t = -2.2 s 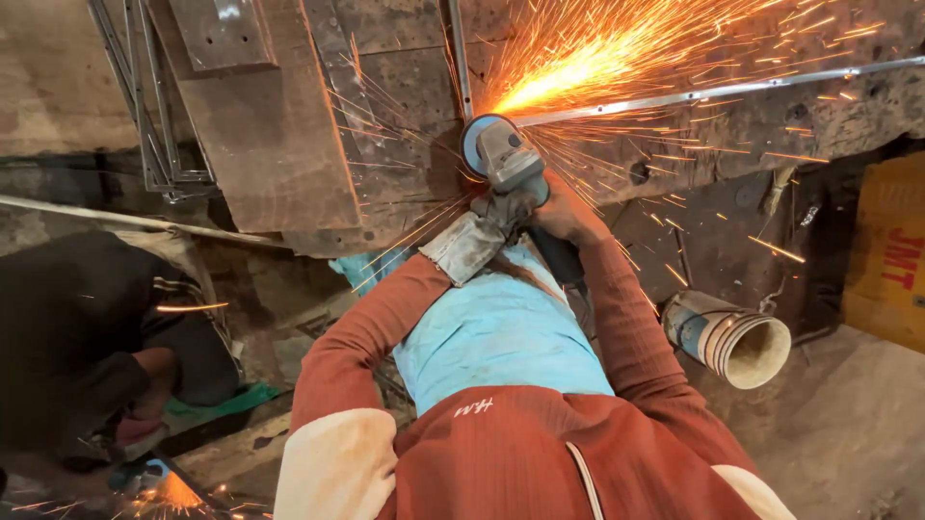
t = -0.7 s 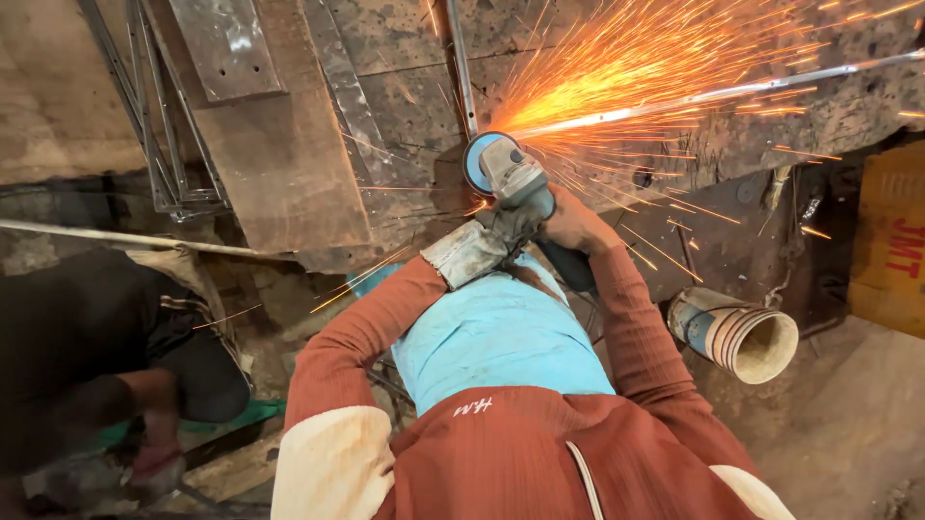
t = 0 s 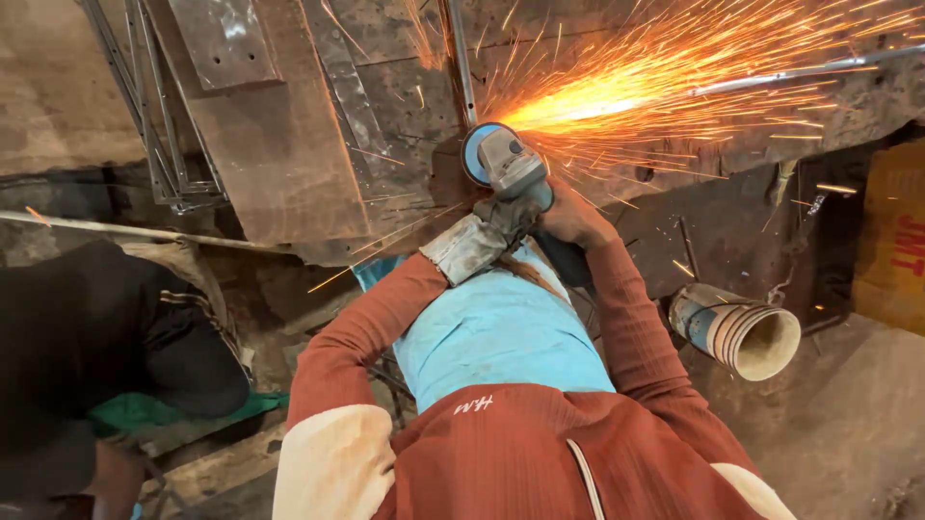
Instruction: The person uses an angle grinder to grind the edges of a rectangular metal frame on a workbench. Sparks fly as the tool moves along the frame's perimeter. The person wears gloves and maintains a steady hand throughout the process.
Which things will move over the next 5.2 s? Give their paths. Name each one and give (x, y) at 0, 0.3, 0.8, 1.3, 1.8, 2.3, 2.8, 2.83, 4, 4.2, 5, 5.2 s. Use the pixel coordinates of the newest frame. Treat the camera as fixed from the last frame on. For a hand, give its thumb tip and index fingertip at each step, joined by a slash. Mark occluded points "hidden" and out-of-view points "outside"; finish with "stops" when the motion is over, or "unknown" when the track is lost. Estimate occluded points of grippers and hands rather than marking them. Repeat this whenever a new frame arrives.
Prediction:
right hand: (518, 214)/(519, 186) (513, 214)/(509, 178) (517, 224)/(517, 189) (515, 226)/(511, 190) (517, 225)/(513, 191) (520, 225)/(520, 185) (534, 234)/(529, 211) (533, 234)/(529, 209) (526, 230)/(516, 200) (526, 228)/(520, 196) (518, 225)/(517, 193) (519, 223)/(515, 194)

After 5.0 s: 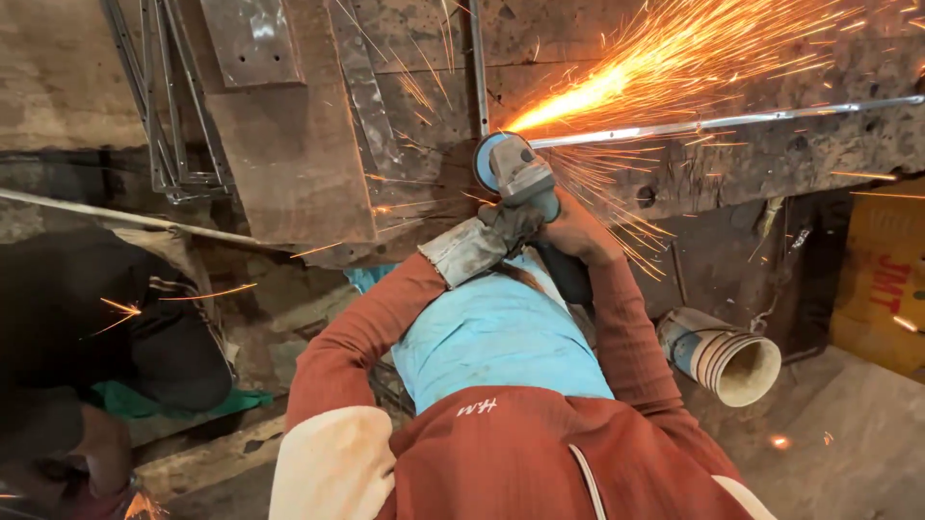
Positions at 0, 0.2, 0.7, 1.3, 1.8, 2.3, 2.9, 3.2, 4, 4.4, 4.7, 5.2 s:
angle grinder with blue disc: (529, 185) (530, 183) (535, 188) (535, 180) (534, 184) (527, 179) (532, 190) (535, 192) (535, 200) (541, 184) (552, 175) (555, 171)
left hand: (518, 236)/(534, 231) (522, 234)/(540, 226) (520, 241)/(541, 229) (515, 239)/(540, 226) (516, 242)/(539, 229) (516, 237)/(539, 222) (506, 235)/(531, 222) (505, 236)/(530, 223) (505, 232)/(529, 221) (512, 214)/(535, 205) (523, 206)/(547, 198) (523, 203)/(546, 195)
right hand: (522, 230)/(523, 199) (524, 228)/(521, 199) (527, 234)/(528, 200) (530, 223)/(535, 192) (530, 228)/(533, 194) (525, 226)/(528, 192) (531, 235)/(537, 199) (530, 233)/(538, 198) (533, 248)/(536, 208) (542, 229)/(540, 202) (547, 222)/(553, 190) (549, 216)/(549, 191)

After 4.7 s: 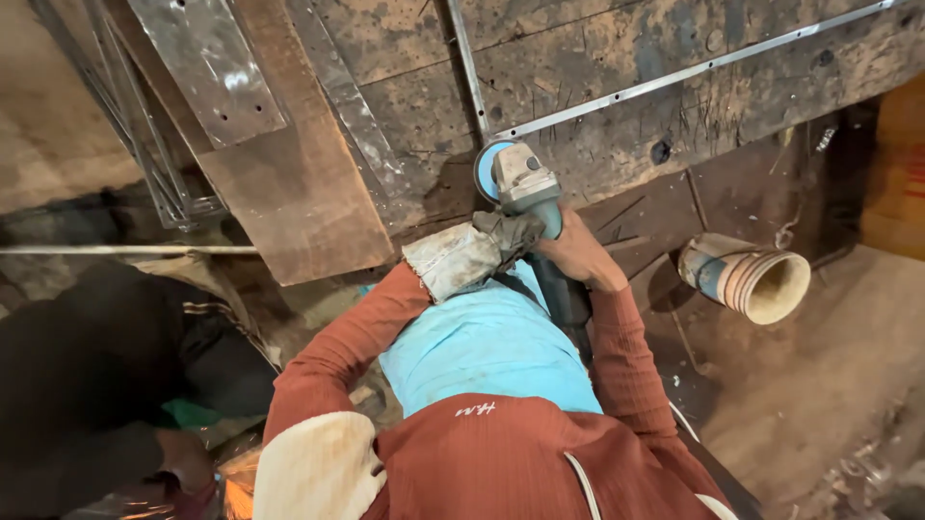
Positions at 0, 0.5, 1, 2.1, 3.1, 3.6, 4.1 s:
angle grinder with blue disc: (533, 194) (536, 191) (532, 180) (543, 184) (533, 180) stops
right hand: (534, 242)/(537, 205) (534, 238)/(532, 208) (527, 227)/(528, 196) (543, 231)/(540, 198) (534, 225)/(533, 189) stops

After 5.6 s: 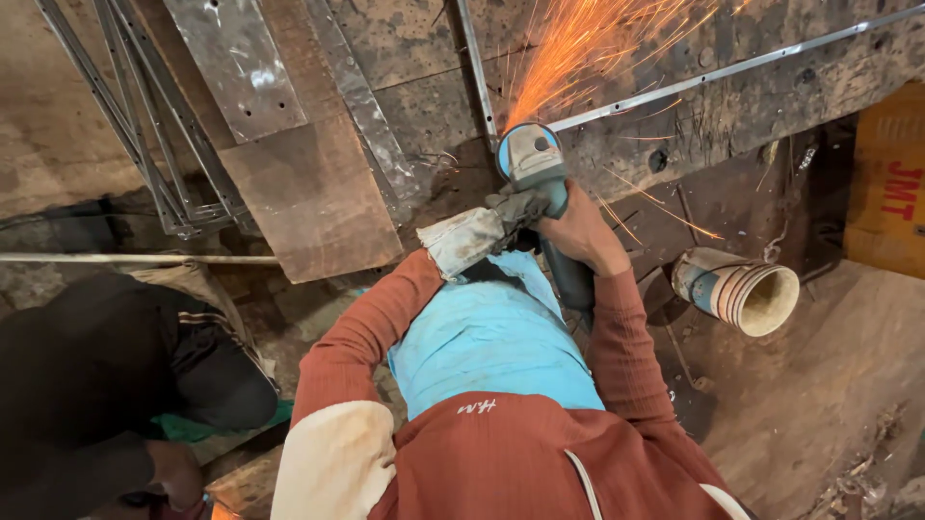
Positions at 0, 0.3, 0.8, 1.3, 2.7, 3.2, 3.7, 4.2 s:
angle grinder with blue disc: (539, 175) (533, 171) (537, 174) (541, 176) (537, 197) (530, 192) (527, 183) (537, 197)
right hand: (536, 216)/(546, 182) (534, 215)/(539, 179) (531, 216)/(542, 185) (537, 220)/(544, 188) (533, 244)/(535, 213) (530, 239)/(533, 206) (522, 230)/(523, 196) (536, 245)/(543, 214)

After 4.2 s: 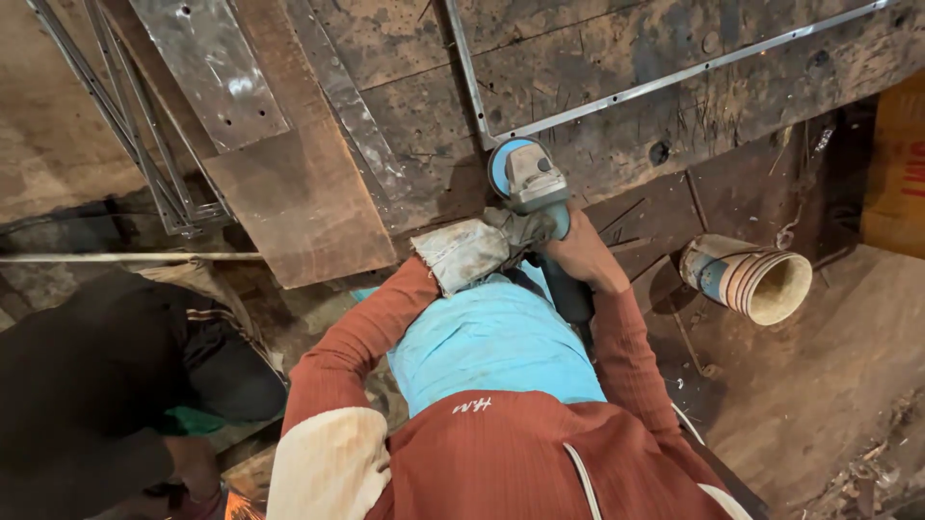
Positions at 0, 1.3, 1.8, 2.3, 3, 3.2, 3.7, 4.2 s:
angle grinder with blue disc: (541, 195) (531, 190) (532, 199) (541, 198) (532, 179) (537, 190) (533, 190) (528, 179)
right hand: (539, 243)/(546, 212) (525, 236)/(528, 195) (525, 243)/(531, 197) (538, 243)/(543, 214) (532, 223)/(533, 185) (537, 217)/(540, 192) (538, 233)/(534, 203) (533, 220)/(528, 190)

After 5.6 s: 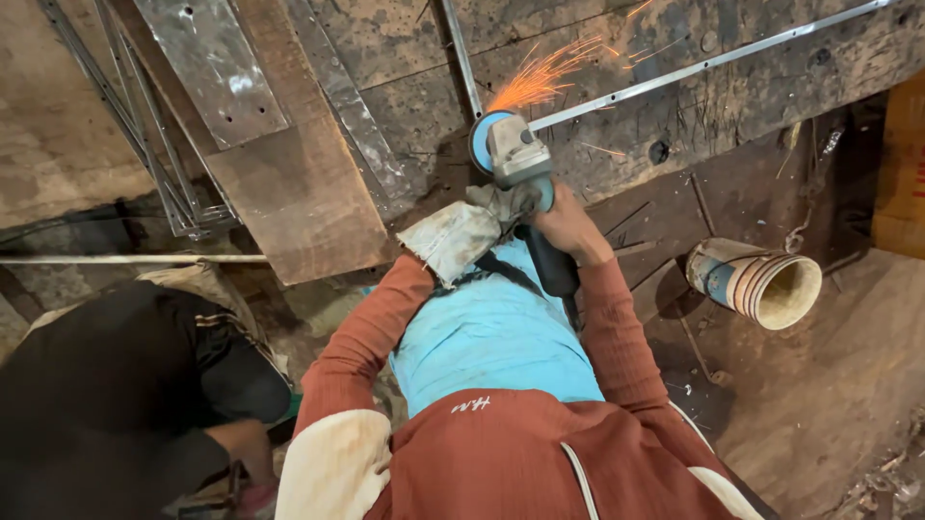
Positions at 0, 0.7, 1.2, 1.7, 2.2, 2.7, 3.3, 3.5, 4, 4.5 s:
angle grinder with blue disc: (525, 168) (546, 179) (546, 173) (541, 176) (533, 176) (533, 172) (545, 178) (537, 166) stops
left hand: (508, 240)/(512, 244) (506, 240)/(510, 244) (506, 243)/(507, 247) (504, 244)/(507, 249) (500, 243)/(506, 247) (499, 240)/(507, 246) (507, 240)/(519, 245) (495, 218)/(504, 223) (501, 232)/(510, 234) (500, 233)/(509, 235)

